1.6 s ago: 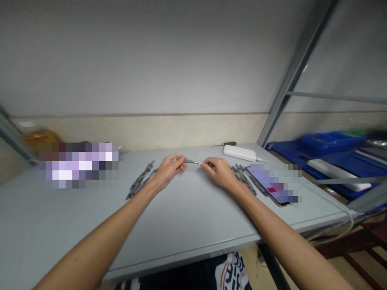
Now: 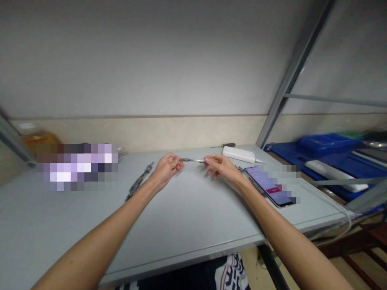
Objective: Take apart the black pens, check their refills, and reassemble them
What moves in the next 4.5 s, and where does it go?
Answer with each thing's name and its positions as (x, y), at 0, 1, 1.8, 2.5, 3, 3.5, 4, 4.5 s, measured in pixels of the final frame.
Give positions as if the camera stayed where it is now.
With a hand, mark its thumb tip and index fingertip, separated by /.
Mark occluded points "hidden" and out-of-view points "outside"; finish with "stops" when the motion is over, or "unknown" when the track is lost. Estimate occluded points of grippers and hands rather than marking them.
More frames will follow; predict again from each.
black pen: (192, 160) (184, 155) (184, 155) (190, 159) stops
right hand: (205, 160)/(204, 161) (215, 154)/(216, 150) (215, 155)/(216, 150) (207, 160)/(208, 157) (210, 153)/(209, 169) (208, 156)/(210, 169) (207, 158)/(207, 168) (206, 161)/(204, 157)

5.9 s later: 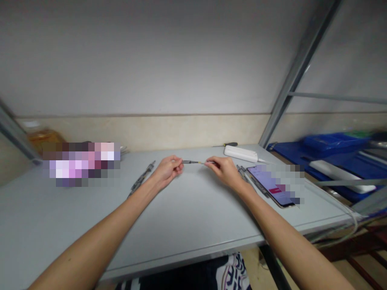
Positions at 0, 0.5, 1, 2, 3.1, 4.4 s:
black pen: (194, 162) (197, 164) (199, 160) (207, 162) (210, 159) (211, 159)
left hand: (186, 160)/(179, 162) (188, 159)/(183, 164) (190, 160)/(187, 163) (202, 172)/(200, 180) (182, 165)/(180, 171) (179, 167)/(178, 171)
right hand: (205, 164)/(204, 165) (208, 163)/(208, 170) (210, 154)/(212, 160) (217, 146)/(213, 150) (214, 135)/(217, 144) (215, 135)/(218, 144)

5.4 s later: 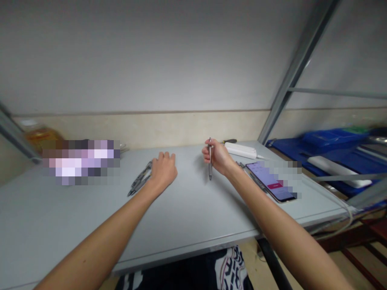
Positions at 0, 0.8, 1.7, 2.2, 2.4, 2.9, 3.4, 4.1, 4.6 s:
black pen: (210, 160) (216, 164) (231, 177) stops
black pen: (141, 184) (141, 184) (141, 184) (140, 184) (145, 183) (190, 165) (192, 166) (194, 173) (197, 171)
left hand: (171, 164)/(172, 160) (161, 165)/(164, 162) (162, 167)/(167, 164) (161, 166)/(165, 164) (166, 168)/(173, 162) (192, 168)/(192, 159) (189, 167)/(189, 167) (190, 169)/(189, 172) (190, 170)/(190, 172)
right hand: (208, 143)/(207, 143) (216, 167)/(217, 167) (226, 170)/(227, 162) (224, 172)/(226, 162) (211, 169)/(212, 161) (195, 170)/(191, 166) (197, 173)/(194, 168) (192, 174)/(194, 180) (197, 171)/(198, 173)

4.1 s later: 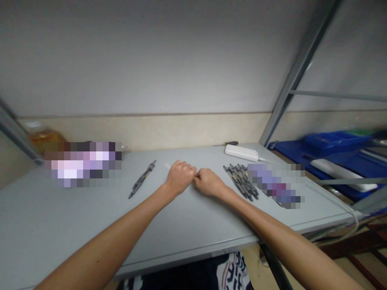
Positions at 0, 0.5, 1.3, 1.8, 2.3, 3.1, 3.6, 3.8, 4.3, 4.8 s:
black pen: (196, 176) (198, 174) (198, 172) (197, 174) (196, 171) (198, 171) (196, 172) (195, 171) (201, 168) (193, 169)
left hand: (191, 172)/(190, 175) (191, 173)/(191, 174) (191, 172)/(191, 174) (191, 175)/(191, 178) (191, 173)/(192, 173) (191, 169)/(191, 172) (192, 177)/(193, 176) (193, 178)/(196, 177) (197, 166)/(197, 174) (189, 166)/(189, 172)
right hand: (193, 177)/(195, 183) (198, 173)/(199, 175) (199, 172)/(201, 176) (200, 173)/(201, 177) (200, 171)/(199, 172) (196, 168)/(200, 172) (194, 168)/(199, 173) (194, 167)/(199, 171) (201, 163)/(206, 168) (197, 172)/(197, 169)

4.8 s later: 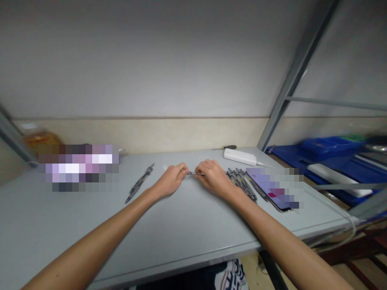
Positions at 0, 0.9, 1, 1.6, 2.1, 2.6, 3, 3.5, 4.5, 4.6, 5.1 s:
black pen: (192, 173) (192, 173) (191, 174) (191, 172) (192, 172) (183, 167) (180, 165) (181, 166) (190, 171) stops
left hand: (188, 170)/(187, 176) (185, 172)/(189, 175) (185, 172)/(189, 175) (184, 170)/(188, 174) (184, 170)/(187, 174) (180, 169)/(182, 169) (177, 167)/(179, 166) (178, 168)/(180, 168) (186, 174)/(187, 173) (185, 174)/(188, 173) (184, 171)/(187, 170)
right hand: (196, 176)/(196, 173) (195, 176)/(195, 175) (196, 173)/(198, 178) (200, 171)/(199, 175) (202, 175)/(202, 171) (206, 169)/(206, 166) (208, 166)/(208, 163) (207, 167)/(207, 165) (200, 171)/(199, 171) (199, 171)/(199, 175) (201, 169)/(198, 165)

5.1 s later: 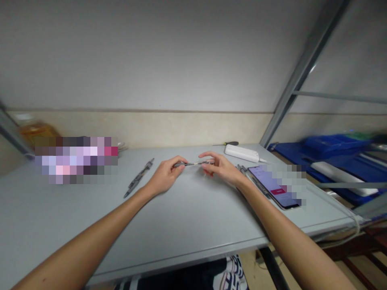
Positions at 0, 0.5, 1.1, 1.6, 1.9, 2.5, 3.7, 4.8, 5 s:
black pen: (188, 164) (188, 163) (187, 164) (188, 166) (190, 166) (191, 165) (204, 163) (217, 158) (216, 158)
left hand: (184, 166)/(187, 165) (184, 166)/(186, 165) (183, 166)/(185, 166) (184, 167)/(185, 167) (183, 168)/(184, 168) (181, 165)/(185, 166) (192, 178)/(198, 169) (171, 166)/(171, 164) (166, 167)/(167, 163)
right hand: (202, 164)/(198, 160) (203, 159)/(203, 167) (202, 165)/(201, 161) (201, 166)/(201, 163) (200, 167)/(199, 170) (199, 167)/(200, 174) (214, 147)/(212, 150) (222, 132)/(226, 144) (223, 131)/(225, 143)

